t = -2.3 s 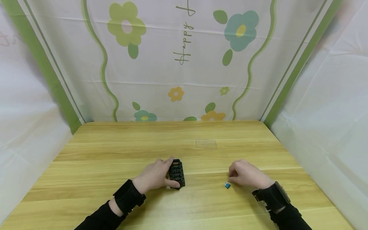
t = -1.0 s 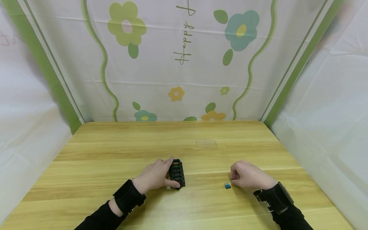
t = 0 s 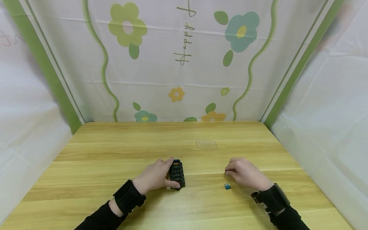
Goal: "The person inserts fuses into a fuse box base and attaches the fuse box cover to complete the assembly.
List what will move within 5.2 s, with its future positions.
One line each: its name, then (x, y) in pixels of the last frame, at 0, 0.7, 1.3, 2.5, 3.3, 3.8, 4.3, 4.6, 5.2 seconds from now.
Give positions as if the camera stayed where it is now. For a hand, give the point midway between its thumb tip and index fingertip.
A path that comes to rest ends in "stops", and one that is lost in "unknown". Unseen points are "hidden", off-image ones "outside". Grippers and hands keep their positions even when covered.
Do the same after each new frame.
small blue blade fuse: (226, 172) (216, 171) (204, 168) (186, 164) (182, 163) (181, 164) (179, 166) (178, 167) (176, 168)
right hand: (227, 174) (217, 173) (204, 172) (186, 167) (182, 166) (180, 167) (178, 169) (177, 170) (177, 172)

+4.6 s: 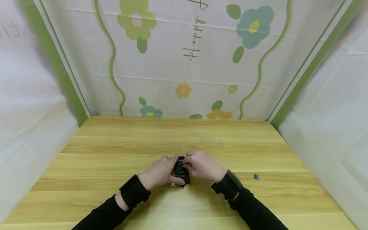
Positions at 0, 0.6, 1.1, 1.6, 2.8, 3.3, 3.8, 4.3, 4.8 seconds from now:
right hand: (183, 168) (182, 170) (182, 170) (181, 171) (181, 172) (180, 175) (183, 173) stops

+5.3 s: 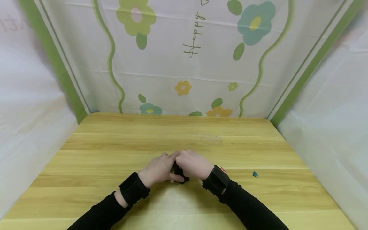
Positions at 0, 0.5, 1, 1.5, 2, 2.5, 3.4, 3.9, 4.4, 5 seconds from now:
right hand: (182, 169) (183, 167) (183, 168) (183, 165) (182, 169) (182, 168) (221, 158) (226, 165) (231, 177) (230, 184)

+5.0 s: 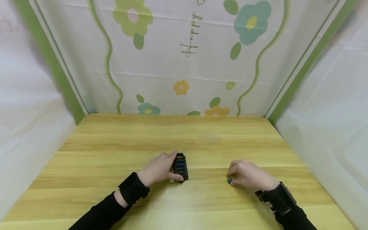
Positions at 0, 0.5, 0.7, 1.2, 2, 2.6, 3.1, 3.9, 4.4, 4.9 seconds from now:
small blue blade fuse: (229, 181) (228, 180) (228, 179) (227, 178) (225, 174) (227, 170) (224, 167) (218, 166) (215, 166) (204, 164)
right hand: (228, 183) (228, 183) (227, 182) (228, 182) (226, 177) (229, 174) (225, 172) unknown

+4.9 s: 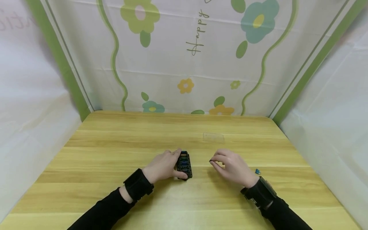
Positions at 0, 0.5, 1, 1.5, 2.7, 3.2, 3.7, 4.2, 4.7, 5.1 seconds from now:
small blue blade fuse: (208, 162) (197, 160) (188, 163) (185, 165) (185, 165) (184, 165) (184, 166) (183, 166) hidden hidden

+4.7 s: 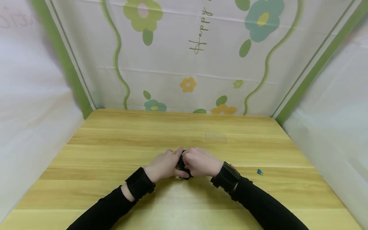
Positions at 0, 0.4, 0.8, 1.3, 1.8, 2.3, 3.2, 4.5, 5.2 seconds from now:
right hand: (189, 166) (189, 164) (189, 168) (189, 168) (187, 166) (187, 167) (207, 151) (243, 152) (256, 159)

